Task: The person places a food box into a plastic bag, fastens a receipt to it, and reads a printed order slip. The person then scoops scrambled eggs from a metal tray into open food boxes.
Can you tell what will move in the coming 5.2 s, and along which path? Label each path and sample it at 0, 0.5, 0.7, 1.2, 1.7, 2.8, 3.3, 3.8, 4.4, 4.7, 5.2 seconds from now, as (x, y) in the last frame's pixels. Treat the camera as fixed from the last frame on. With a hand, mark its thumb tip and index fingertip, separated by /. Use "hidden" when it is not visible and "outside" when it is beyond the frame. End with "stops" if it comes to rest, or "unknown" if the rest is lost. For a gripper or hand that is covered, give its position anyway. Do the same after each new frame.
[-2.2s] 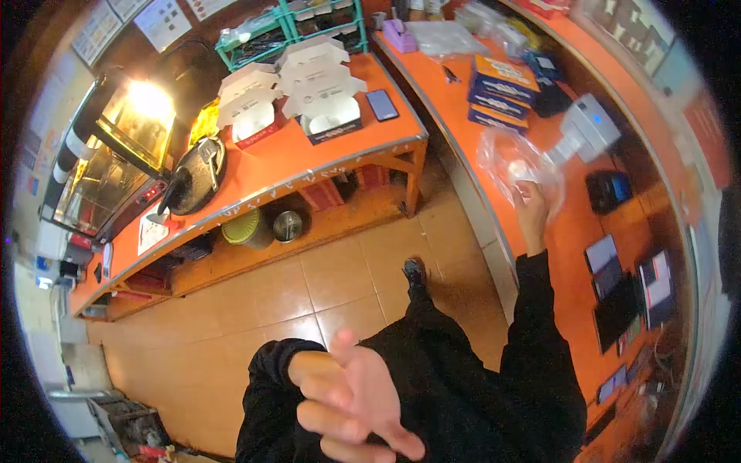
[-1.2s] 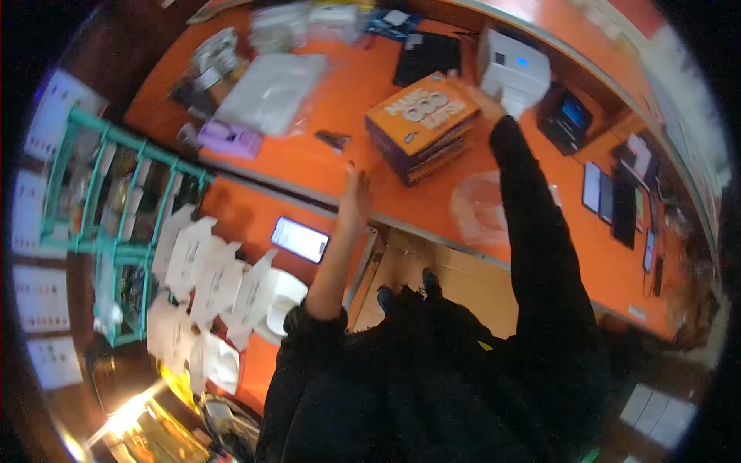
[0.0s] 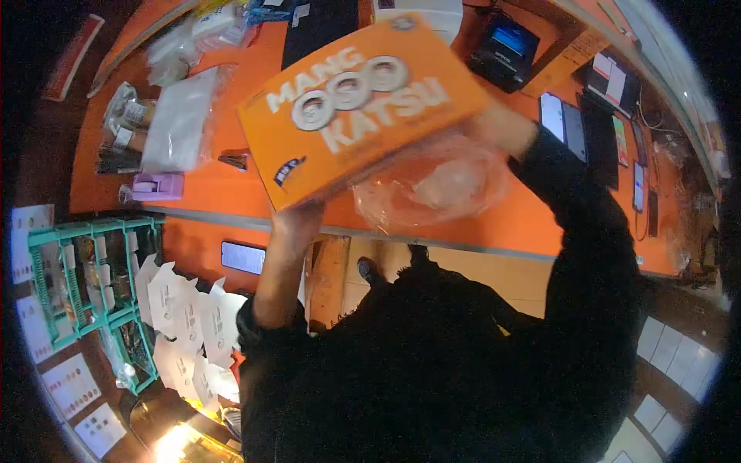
stack of orange Mang Katsu food boxes: (361, 110) (445, 179) (437, 155) stops
clear plastic carrier bag: (431, 185) (431, 185) (430, 171) (427, 135) (423, 131) (504, 148) (506, 151) (496, 154) (497, 154) (492, 151) (516, 151)
left hand: (277, 169)/(308, 147) (367, 181)/(376, 175) (360, 179)/(362, 177) (372, 151)/(367, 146) (372, 156)/(368, 152) (362, 157)/(363, 148) (349, 152)/(355, 144) (348, 143)/(350, 133) (366, 145)/(361, 141) (347, 125)/(337, 123) (345, 183)/(342, 167)
right hand: (439, 79)/(399, 76) (501, 157)/(476, 152) (493, 148)/(496, 149) (479, 143)/(477, 140) (482, 125)/(483, 125) (519, 127)/(506, 111) (521, 138)/(517, 120) (508, 140)/(502, 135) (511, 145)/(507, 141) (506, 145)/(503, 141) (532, 159)/(531, 154)

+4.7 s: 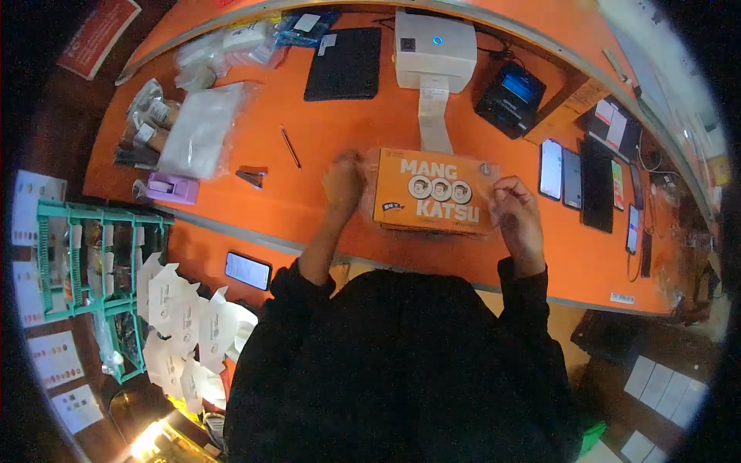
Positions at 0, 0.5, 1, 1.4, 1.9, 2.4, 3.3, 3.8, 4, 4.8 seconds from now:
stack of orange Mang Katsu food boxes: (435, 191) (435, 191) (442, 206) (406, 177) (370, 170) (364, 160) (364, 160) (364, 160) (364, 160) (328, 190)
clear plastic carrier bag: (489, 197) (509, 199) (519, 193) (474, 151) (444, 149) (423, 123) (418, 128) (363, 158) (361, 155) (349, 170)
left hand: (360, 161)/(352, 158) (356, 216)/(354, 200) (309, 150)/(337, 102) (169, 129)/(247, 80) (339, 218)/(333, 205) (313, 216)/(290, 194) (341, 202)/(300, 141) (411, 175)/(390, 140) (403, 162)/(384, 138) (330, 125)/(332, 117)
right hand: (501, 194)/(498, 189) (522, 207)/(521, 202) (595, 170)/(591, 159) (552, 112)/(529, 80) (417, 211)/(418, 195) (454, 200)/(457, 197) (412, 150)/(412, 99) (352, 163)/(347, 144) (364, 181)/(357, 156) (383, 124)/(393, 123)

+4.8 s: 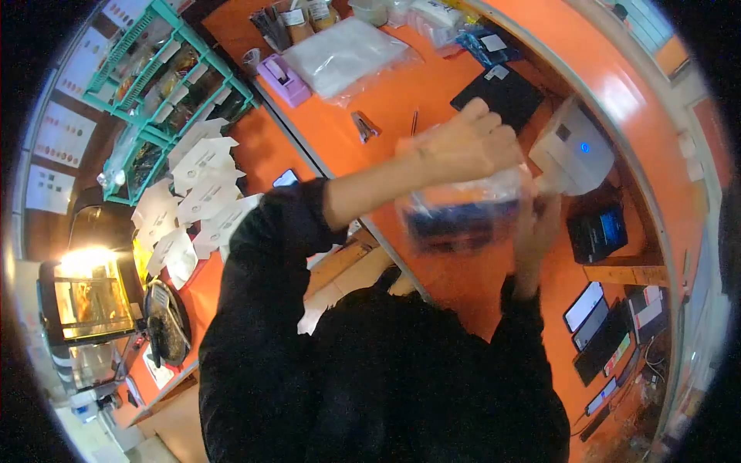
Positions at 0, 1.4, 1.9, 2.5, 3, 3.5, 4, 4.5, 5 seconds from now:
stack of orange Mang Katsu food boxes: (461, 206) (439, 187) hidden hidden hidden (434, 209) (468, 209) (456, 200) (456, 200)
clear plastic carrier bag: (463, 194) (462, 190) hidden hidden hidden (439, 229) (469, 207) (457, 206) (442, 180)
thin white tie: hidden hidden hidden hidden hidden (233, 22) (464, 78) (479, 174) (464, 192)
left hand: (497, 159)/(503, 156) (450, 201)/(457, 196) (334, 178)/(342, 177) (313, 185)/(320, 183) (340, 157)/(346, 154) (394, 159)/(401, 152) (461, 184)/(468, 176) (469, 189)/(479, 174) (469, 185)/(463, 175)
right hand: (527, 190)/(532, 194) (313, 68)/(333, 68) (243, 53)/(246, 51) (245, 56)/(247, 55) (244, 56)/(247, 52) (231, 12)/(234, 10) (503, 83)/(501, 78) (482, 188)/(484, 185) (451, 214)/(456, 199)

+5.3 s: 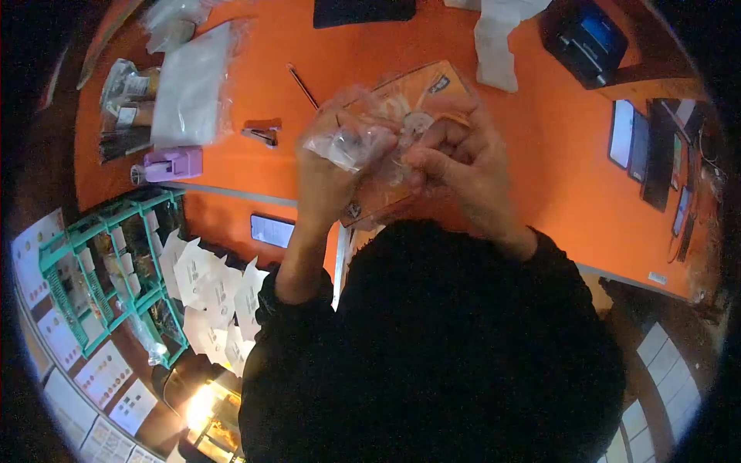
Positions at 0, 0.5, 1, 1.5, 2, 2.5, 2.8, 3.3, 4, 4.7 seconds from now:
clear plastic carrier bag: (361, 145) (359, 152) (362, 149) (382, 172) (400, 158) (392, 176) (364, 253) hidden hidden (349, 249)
left hand: (387, 139)/(370, 132) (393, 146)/(382, 127) (384, 149)/(382, 138) (395, 145)/(375, 151) (387, 144)/(382, 133) (399, 144)/(386, 137) (420, 180)/(409, 160) (236, 457)/(238, 461) outside (311, 422)/(304, 426)
right hand: (411, 156)/(422, 114) (400, 153)/(420, 107) (401, 153)/(416, 109) (403, 164)/(410, 132) (424, 102)/(413, 98) (420, 109)/(423, 94) (349, 188)/(341, 162) (256, 413)/(246, 404) (236, 454)/(227, 443) (279, 413)/(270, 396)

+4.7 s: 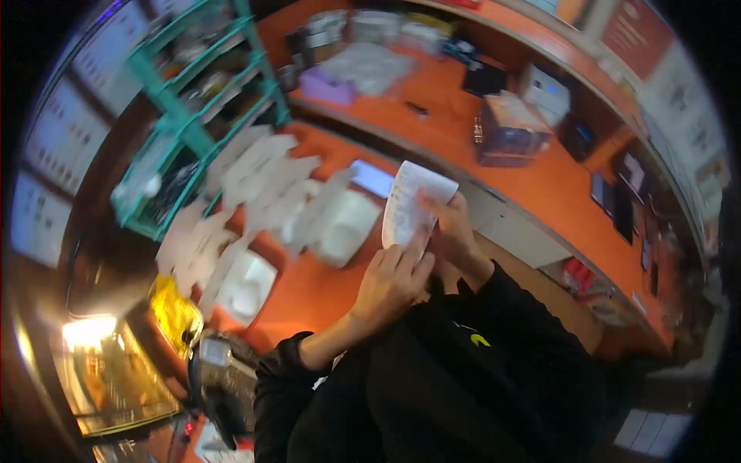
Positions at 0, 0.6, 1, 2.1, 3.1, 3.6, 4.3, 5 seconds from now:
stack of orange Mang Katsu food boxes: (509, 130) (509, 130) (509, 130) (509, 130) (509, 130) (512, 129) (502, 100) (502, 100)
clear plastic carrier bag: (512, 120) (512, 120) (526, 101) (505, 111) (503, 119) (529, 135) (502, 100) (502, 100)
paper receipt with logo: (413, 206) (549, 112) (529, 105) (528, 95) (529, 110) (512, 117) (503, 82) (503, 82)
small metal stapler: (417, 110) (417, 110) (417, 110) (534, 102) (552, 123) (559, 132) (460, 129) (421, 97)
left hand: (420, 275)/(426, 255) (522, 108)/(507, 95) (513, 111)/(510, 102) (520, 100)/(514, 102) (518, 95)/(510, 97) (496, 152)/(481, 135) (443, 156)/(430, 142) (277, 288)/(280, 295)
right hand: (424, 197)/(417, 182) (533, 135)/(536, 109) (480, 143)/(475, 138) (536, 94)/(536, 89) (523, 92)/(524, 92) (550, 127)/(548, 129) (462, 130)/(461, 124) (364, 160)/(365, 157)

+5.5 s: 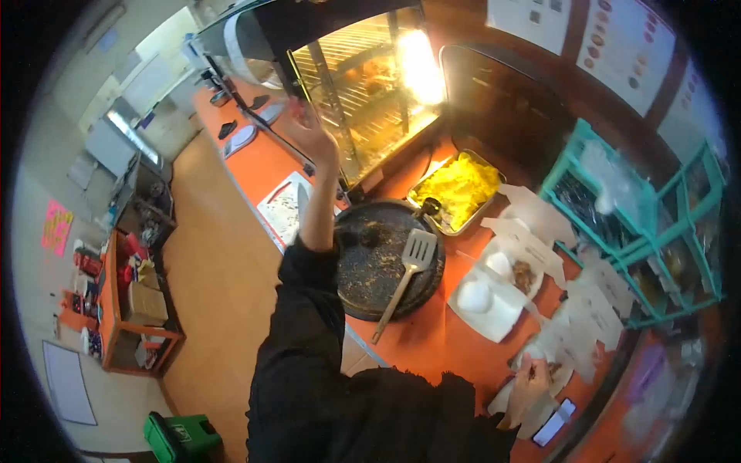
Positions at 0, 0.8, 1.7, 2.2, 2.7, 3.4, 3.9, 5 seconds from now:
long printed order slip: (241, 49) (524, 303) (559, 365) (537, 322) (433, 265) (473, 270) (518, 300) (484, 287)
crumpled clear plastic glove: hidden hidden hidden (587, 291) (370, 205) (382, 222) stops
left hand: (314, 103)/(295, 100) (504, 319)/(511, 300) (563, 347)/(578, 343) (547, 317)/(581, 312) (368, 222)/(437, 222) (441, 219)/(510, 235) (505, 242)/(537, 242) (439, 226)/(517, 235)
right hand: (526, 357)/(526, 366) (483, 364)/(527, 322) (563, 395)/(571, 380) (595, 270)/(594, 272) (433, 245)/(437, 238) (475, 314)/(517, 280) (509, 350)/(548, 322) (492, 324)/(522, 295)

